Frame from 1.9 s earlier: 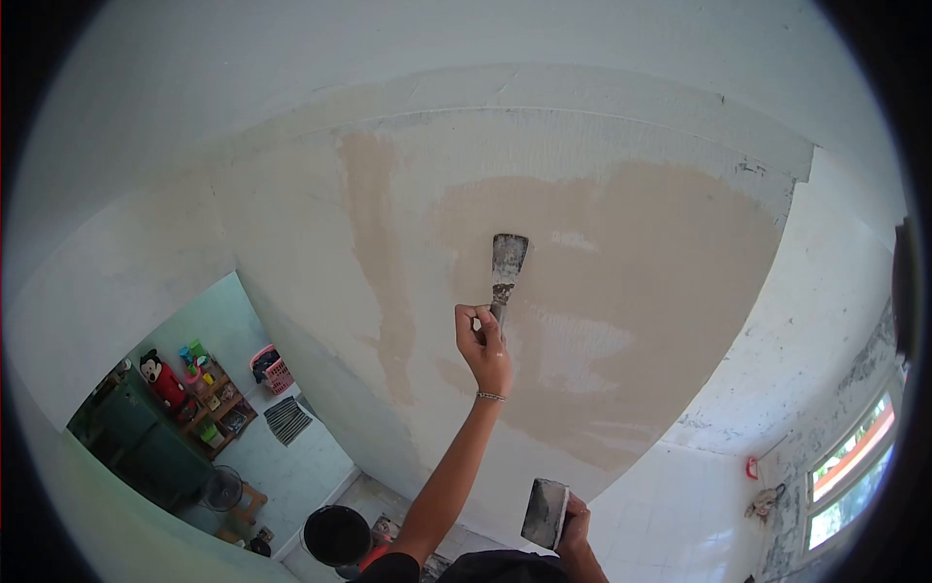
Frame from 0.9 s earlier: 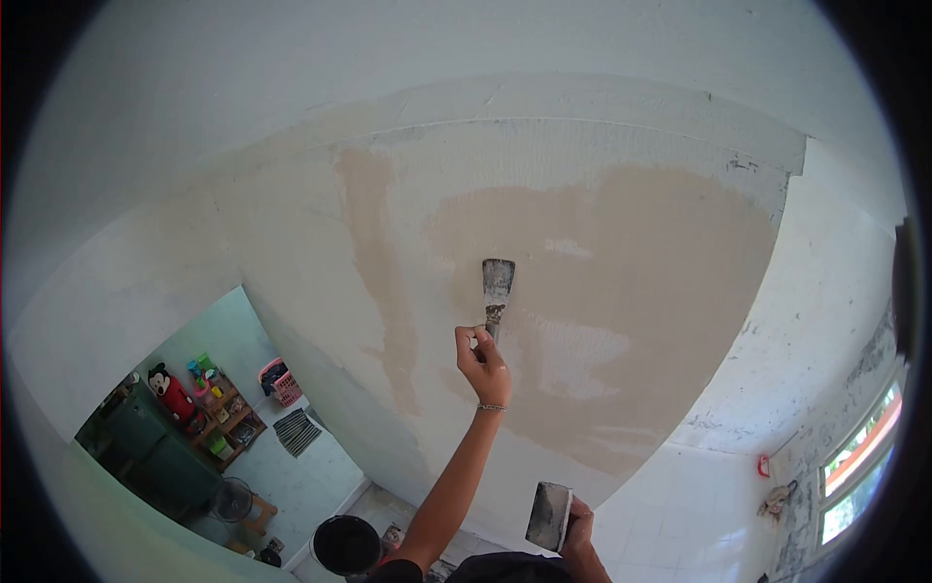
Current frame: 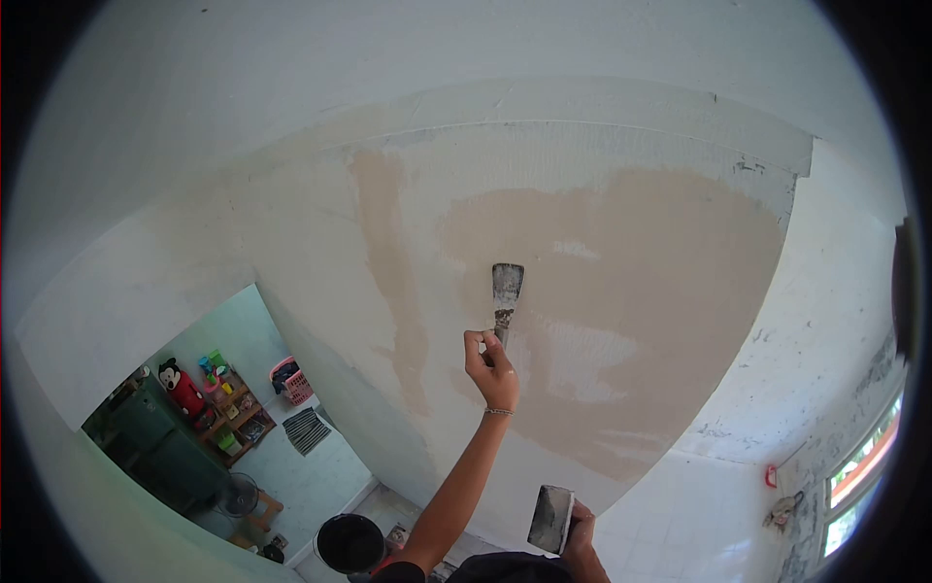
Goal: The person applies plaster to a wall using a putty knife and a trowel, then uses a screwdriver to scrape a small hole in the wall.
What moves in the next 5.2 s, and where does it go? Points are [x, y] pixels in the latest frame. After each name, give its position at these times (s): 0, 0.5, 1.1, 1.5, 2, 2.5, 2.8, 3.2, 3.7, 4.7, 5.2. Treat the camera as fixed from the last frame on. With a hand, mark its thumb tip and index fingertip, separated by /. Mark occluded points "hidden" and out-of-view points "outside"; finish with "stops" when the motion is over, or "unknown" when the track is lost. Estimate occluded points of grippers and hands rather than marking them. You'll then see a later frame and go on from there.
putty knife with gray handle: [504, 312] [513, 353] [521, 333] [521, 296] [524, 296] [532, 319] [508, 427] [503, 480] [496, 491] [484, 509] [489, 514]
rectangular plastering trowel: [550, 519] [553, 518] [556, 515] [557, 516] [557, 516] [556, 516] [560, 514] [549, 493] [542, 507] stops
left hand: [491, 335]/[491, 345] [499, 373]/[498, 382] [510, 354]/[507, 364] [505, 324]/[507, 332] [509, 324]/[508, 336] [516, 341]/[516, 350] [480, 434]/[495, 439] [481, 482]/[497, 491] [491, 493]/[504, 503] [459, 505]/[471, 514] [479, 496]/[482, 508]
right hand: [572, 506]/[554, 494] [574, 504]/[556, 493] [575, 502]/[558, 490] [579, 503]/[563, 491] [579, 505]/[563, 493] [576, 505]/[560, 491] [582, 504]/[564, 493] [572, 480]/[554, 468] [558, 496]/[542, 493] [555, 496]/[537, 484] [562, 490]/[551, 479]

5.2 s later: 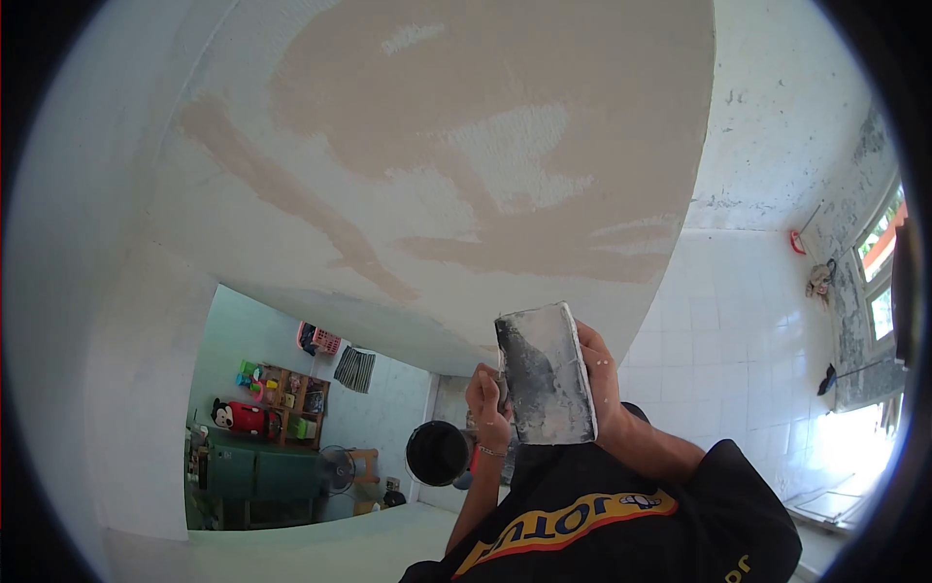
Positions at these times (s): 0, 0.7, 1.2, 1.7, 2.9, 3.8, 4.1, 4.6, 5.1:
putty knife with gray handle: [504, 386] [494, 395] [487, 389] [474, 395] [428, 491] [465, 367] [495, 427] [454, 450] [464, 434]
rectangular plastering trowel: [546, 375] [564, 270] [438, 181] [438, 194] [474, 436] [508, 471] [432, 432] [440, 445] [432, 459]
left hand: [482, 372]/[496, 382] [480, 405]/[498, 414] [475, 400]/[494, 410] [464, 406]/[481, 418] [420, 492]/[436, 482] [488, 468]/[503, 453] [415, 441]/[405, 415] [424, 447]/[407, 429] [424, 461]/[394, 438]
right hand: [562, 335]/[540, 326] [575, 272]/[579, 241] [436, 197]/[396, 193] [440, 205]/[401, 201] [463, 418]/[456, 428] [472, 356]/[454, 373] [503, 439]/[484, 412] [474, 463]/[443, 447] [478, 446]/[454, 431]

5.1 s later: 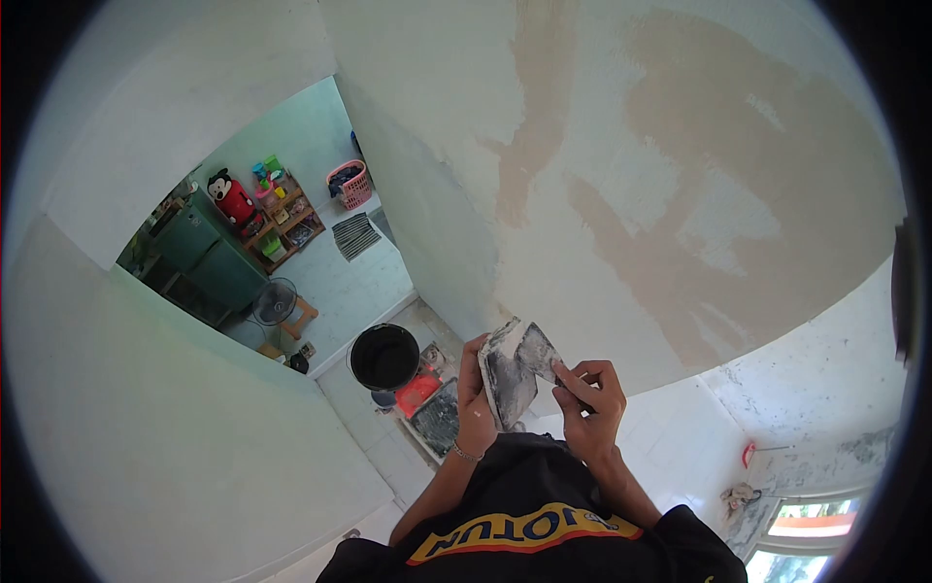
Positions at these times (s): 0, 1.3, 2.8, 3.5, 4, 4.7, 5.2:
putty knife with gray handle: [559, 375] [570, 359] [706, 413] [680, 392] [693, 413] [715, 399] [723, 389]
rectangular plastering trowel: [511, 376] [507, 394] [457, 387] [513, 373] [498, 369] stops
left hand: [501, 374]/[489, 334] [497, 385]/[494, 348] [476, 412]/[456, 384] [522, 390]/[504, 363] [506, 397]/[492, 371] [498, 399]/[488, 374] [514, 400]/[503, 381]
right hand: [557, 392]/[559, 366] [584, 378]/[570, 359] [712, 420]/[699, 401] [683, 401]/[670, 388] [700, 414]/[695, 405] [717, 401]/[706, 397] [730, 388]/[717, 384]

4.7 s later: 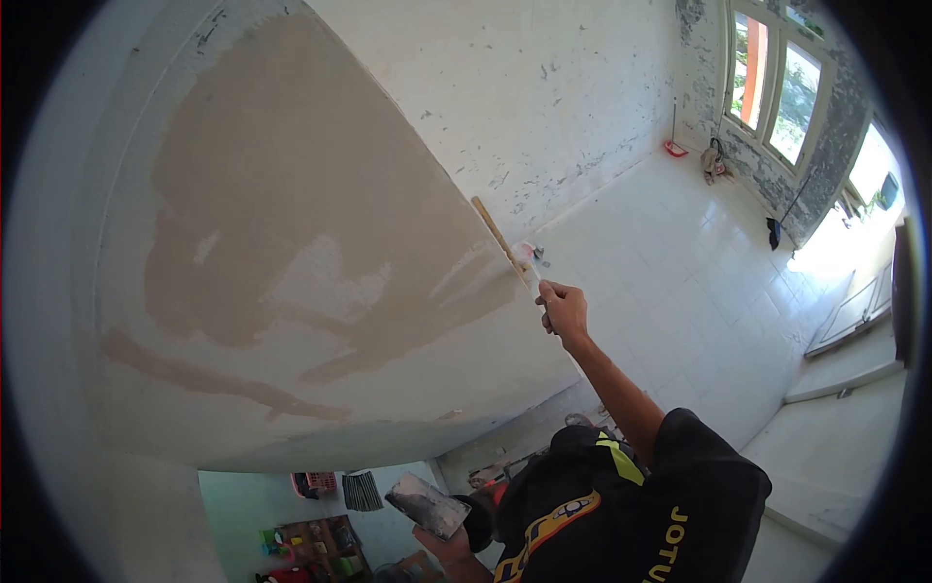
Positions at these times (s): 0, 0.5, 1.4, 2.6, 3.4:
putty knife with gray handle: [539, 286] [524, 282] [518, 269] outside [497, 240]
rectangular plastering trowel: [428, 506] [427, 509] [437, 509] [461, 502] [457, 548]
left hand: [456, 509]/[425, 515] [455, 504]/[435, 506] [461, 509]/[448, 507] [451, 517]/[450, 507] [475, 547]/[464, 541]
right hand: [539, 287]/[535, 293] [522, 277]/[518, 286] [513, 255]/[512, 267] outside [489, 231]/[493, 236]

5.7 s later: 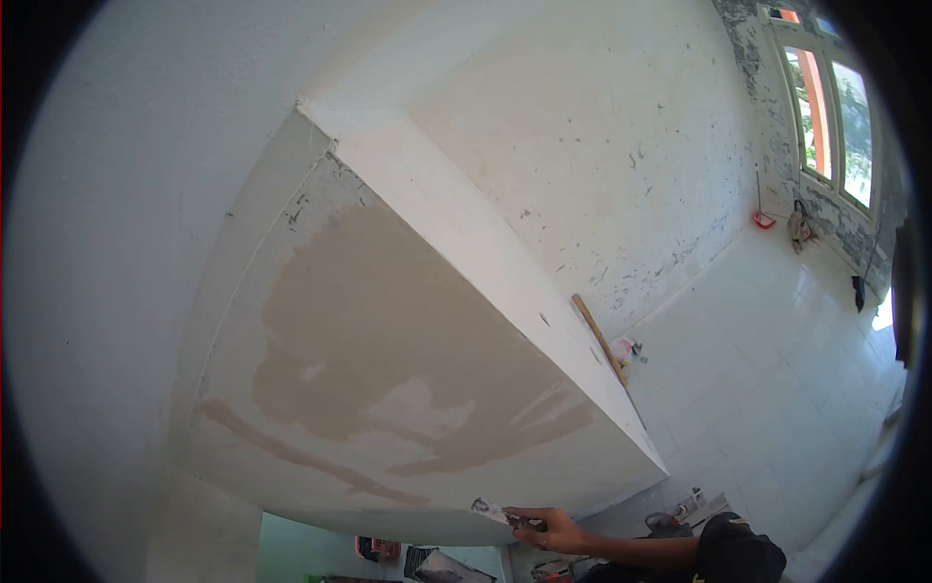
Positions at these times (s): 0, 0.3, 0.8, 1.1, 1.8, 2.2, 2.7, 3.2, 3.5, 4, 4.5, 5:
putty knife with gray handle: [508, 517] [524, 508] [524, 501] [540, 494] [563, 339] [556, 337] [553, 336] [552, 332] [552, 332] [573, 345] [549, 330] [547, 327]
rectangular plastering trowel: [453, 568] [459, 573] [456, 573] [457, 571] [462, 576] [465, 578] [475, 564] [482, 564] [483, 556] [477, 572] [484, 565] [487, 567]
left hand: outside [452, 581]/[460, 579] [479, 580]/[452, 574] outside/[456, 566] [488, 582]/[463, 572] [493, 582]/[467, 578] [474, 565]/[489, 571] [460, 565]/[474, 560] [460, 560]/[474, 548] [458, 575]/[473, 568] [466, 565]/[470, 560] [468, 568]/[481, 563]
right hand: [516, 530]/[507, 508] [531, 521]/[522, 505] [534, 514]/[523, 496] [547, 505]/[532, 490] [574, 351]/[569, 342] [566, 345]/[561, 336] [559, 341]/[556, 336] [558, 339]/[557, 338] [558, 337]/[555, 333] [581, 353]/[578, 345] [557, 335]/[558, 335] [554, 334]/[559, 340]

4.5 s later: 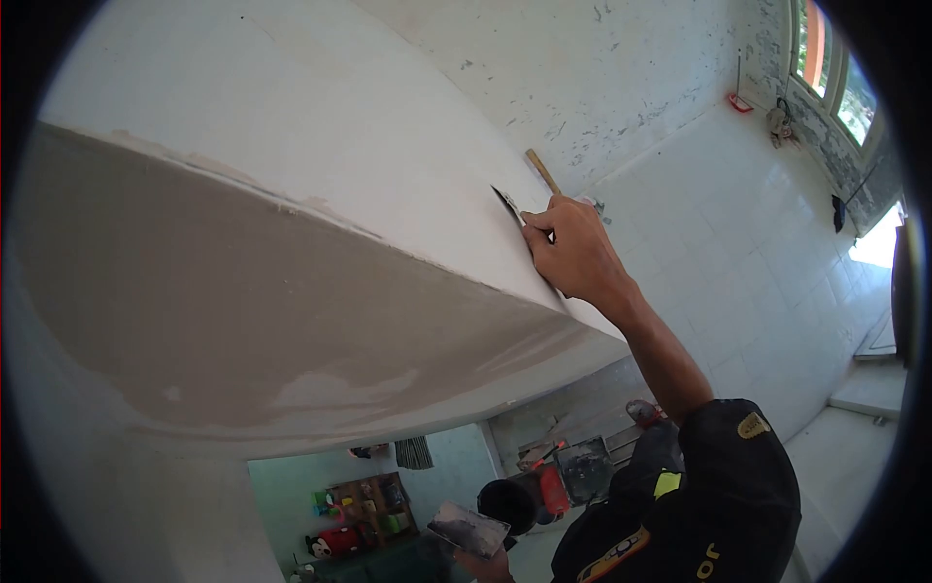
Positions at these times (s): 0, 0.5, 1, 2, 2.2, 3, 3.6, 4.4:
putty knife with gray handle: [523, 220] [519, 214] [516, 209] [560, 164] [541, 143] [475, 160] [481, 158] [491, 169]
left hand: [450, 529]/[453, 529] [452, 528]/[465, 524] [462, 527]/[475, 513] [472, 514]/[472, 500] [472, 516]/[472, 502] [470, 525]/[466, 512] [455, 541]/[458, 523] [453, 545]/[460, 524]
right hand: [536, 229]/[537, 228] [532, 227]/[540, 236] [529, 217]/[539, 227] [586, 181]/[577, 153] [566, 145]/[561, 113] [478, 152]/[464, 135] [475, 145]/[467, 129] [485, 159]/[479, 143]

